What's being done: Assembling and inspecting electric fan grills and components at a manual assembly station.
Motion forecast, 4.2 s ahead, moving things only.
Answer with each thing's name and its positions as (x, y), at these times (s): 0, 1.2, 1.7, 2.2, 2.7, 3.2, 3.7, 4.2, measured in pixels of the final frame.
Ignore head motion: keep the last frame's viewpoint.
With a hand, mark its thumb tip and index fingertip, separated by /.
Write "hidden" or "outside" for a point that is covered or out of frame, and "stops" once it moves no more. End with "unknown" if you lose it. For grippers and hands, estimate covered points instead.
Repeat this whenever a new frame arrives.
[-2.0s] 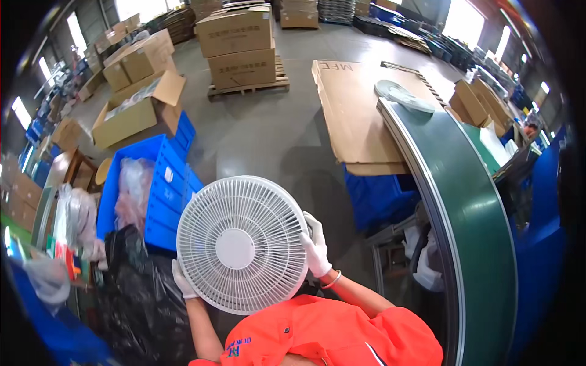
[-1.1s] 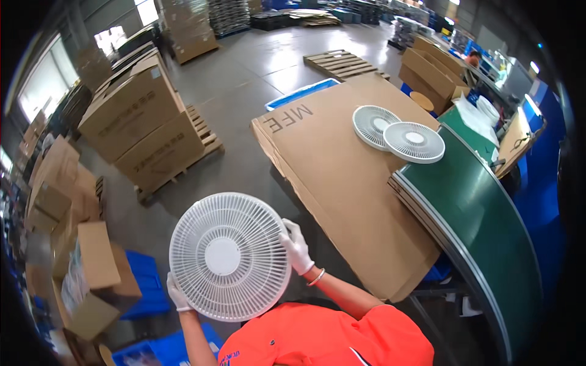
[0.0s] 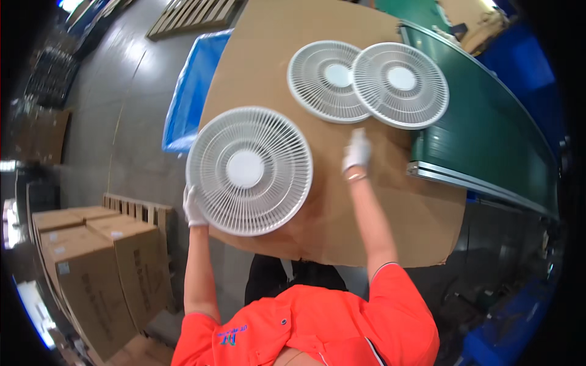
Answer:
white round fan grill: (334, 79) (334, 79) (345, 79) (356, 74) (363, 63) (260, 158) (262, 162) (176, 187)
left hand: (194, 187)/(196, 178) (177, 126)/(183, 121) (314, 69)/(300, 63) (325, 64)/(312, 68) (287, 56)/(271, 50) (203, 168)/(194, 165) (196, 164)/(214, 158) (136, 187)/(150, 180)
right hand: (361, 129)/(356, 138) (307, 203)/(306, 203) (384, 100)/(395, 105) (402, 93)/(405, 93) (453, 111)/(453, 104) (327, 143)/(330, 135) (333, 136)/(316, 133) (238, 159)/(227, 154)

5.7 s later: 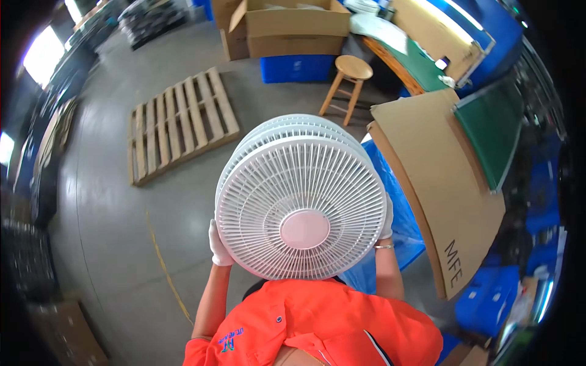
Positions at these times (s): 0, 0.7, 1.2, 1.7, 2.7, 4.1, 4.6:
white round fan grill: (303, 220) (330, 66) (369, 48) (406, 53) (426, 54) (418, 56) (421, 60)
left hand: (209, 220)/(229, 206) (277, 56)/(292, 61) (345, 39)/(354, 45) (386, 45)/(392, 51) (413, 49)/(417, 55) (396, 49)/(396, 61) (399, 57)/(398, 72)
right hand: (377, 192)/(368, 185) (381, 96)/(377, 92) (402, 96)/(401, 95) (427, 89)/(426, 90) (436, 80)/(437, 82) (421, 79)/(422, 84) (431, 85)/(431, 88)

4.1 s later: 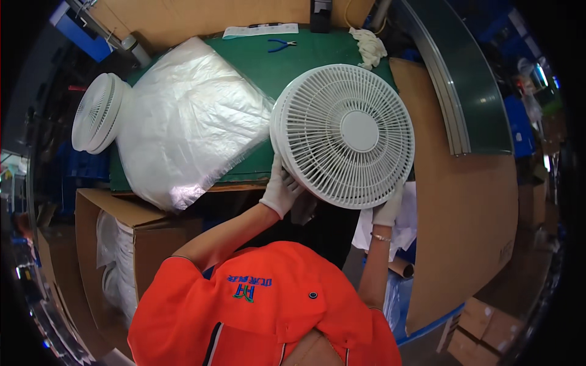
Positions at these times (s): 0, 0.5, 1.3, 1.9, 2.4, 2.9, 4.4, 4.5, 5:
white round fan grill: (354, 134) (357, 122) (359, 111) (359, 111) (359, 111) (359, 111) (359, 111) (356, 110) (365, 127)
blue-handled cutting pliers: (282, 45) (282, 45) (282, 45) (282, 45) (282, 45) (282, 45) (412, 203) (401, 196) (397, 167)
left hand: (273, 155)/(297, 164) (306, 170)/(325, 178) (336, 213)/(334, 204) (382, 274)/(389, 262) (368, 269)/(373, 259) (279, 66)/(276, 64) (298, 112)/(305, 111) (279, 89)/(281, 85) (287, 96)/(297, 100)
right hand: (398, 180)/(394, 169) (409, 153)/(402, 145) (414, 156)/(407, 151) (414, 173)/(406, 170) (407, 174)/(403, 170) (388, 169)/(395, 166) (430, 184)/(432, 176) (416, 179)/(415, 173) (400, 174)/(401, 167)

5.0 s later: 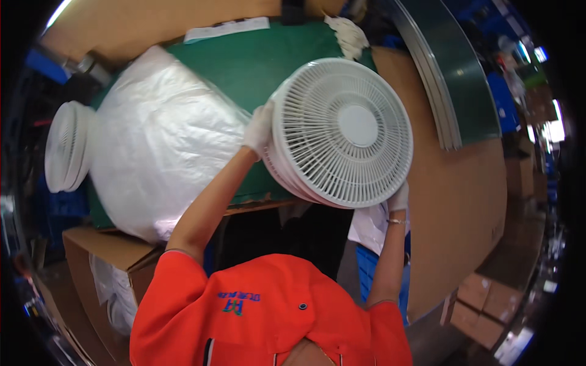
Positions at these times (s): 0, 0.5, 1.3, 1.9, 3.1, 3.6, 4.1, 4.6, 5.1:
white round fan grill: (353, 128) (352, 130) (349, 129) (351, 129) (182, 145) (175, 147) (175, 147) hidden hidden
white round fan grill: hidden hidden hidden hidden (346, 136) (354, 135) (215, 135) (180, 145) (177, 145)
blue-handled cutting pliers: (388, 164) (380, 132) (360, 124) (410, 187) (387, 139) (406, 198) (378, 196) (346, 193) (358, 124)
left hand: (265, 102)/(276, 105) (300, 141)/(273, 111) (297, 140)/(273, 111) (299, 138)/(270, 111) (130, 155)/(126, 148) (296, 135)/(274, 113) (146, 156)/(157, 143) (123, 169)/(131, 162) (237, 148)/(222, 127)
right hand: (391, 172)/(392, 164) (404, 122)/(402, 104) (369, 102)/(358, 98) (413, 161)/(410, 161) (402, 122)/(399, 111) (407, 168)/(405, 162) (318, 177)/(327, 150) (332, 185)/(331, 165) (369, 113)/(367, 98)

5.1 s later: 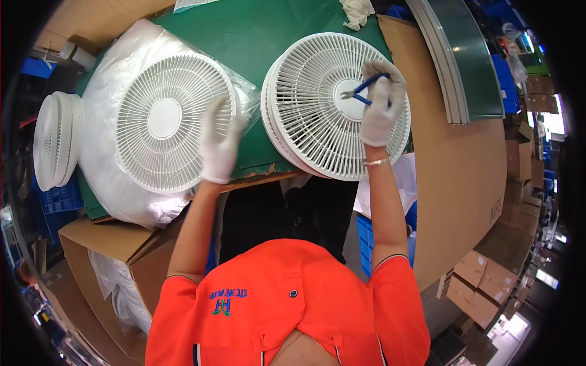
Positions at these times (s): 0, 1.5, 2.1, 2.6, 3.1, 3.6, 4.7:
white round fan grill: (347, 102) (348, 101) (305, 88) (167, 122) (169, 121) (169, 121) hidden
white round fan grill: hidden hidden (342, 103) (342, 103) (342, 103) (348, 100) (162, 123)
blue-handled cutting pliers: (363, 91) (417, 140) (333, 135) (245, 137) (420, 139) hidden (283, 132)
left hand: (236, 118)/(219, 96) (286, 117)/(261, 90) (220, 100)/(204, 86) (116, 145)/(112, 140) (271, 120)/(259, 92) (273, 102)/(258, 84) (113, 147)/(99, 143)
right hand: (385, 81)/(383, 65) (439, 118)/(438, 114) (389, 136)/(394, 122) (238, 133)/(251, 113) (418, 123)/(421, 119) (409, 143)/(409, 140) (274, 118)/(274, 104)

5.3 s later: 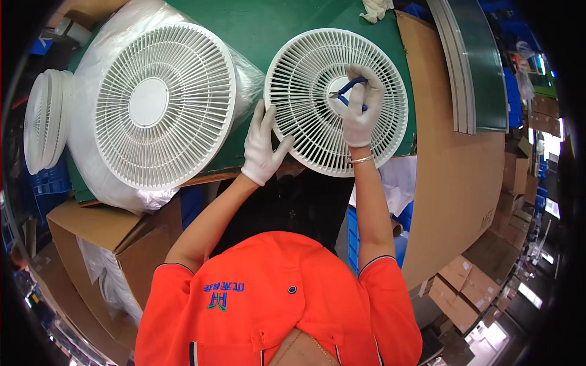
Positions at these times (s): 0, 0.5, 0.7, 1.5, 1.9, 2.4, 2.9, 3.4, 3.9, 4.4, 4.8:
white round fan grill: (343, 99) (343, 99) (343, 99) (343, 99) (341, 98) (277, 79) (158, 107) stops
blue-handled cutting pliers: (348, 93) (345, 92) (340, 88) (402, 173) (380, 162) (340, 145) (285, 125) (350, 100) (343, 99) (364, 108) (390, 172)
left hand: (291, 139)/(271, 107) (289, 140)/(271, 108) (289, 139)/(271, 107) (359, 205)/(370, 191) (287, 93)/(262, 70) (184, 101)/(152, 79) (108, 138)/(91, 129) (300, 148)/(302, 127) (301, 149)/(300, 128) (300, 148)/(302, 129) (344, 153)/(353, 140)
right hand: (358, 86)/(361, 68) (351, 84)/(349, 64) (345, 78)/(342, 65) (425, 162)/(424, 157) (388, 144)/(387, 143) (359, 139)/(361, 133) (273, 124)/(280, 102) (362, 92)/(361, 77) (348, 90)/(343, 79) (389, 98)/(383, 93) (406, 150)/(406, 145)

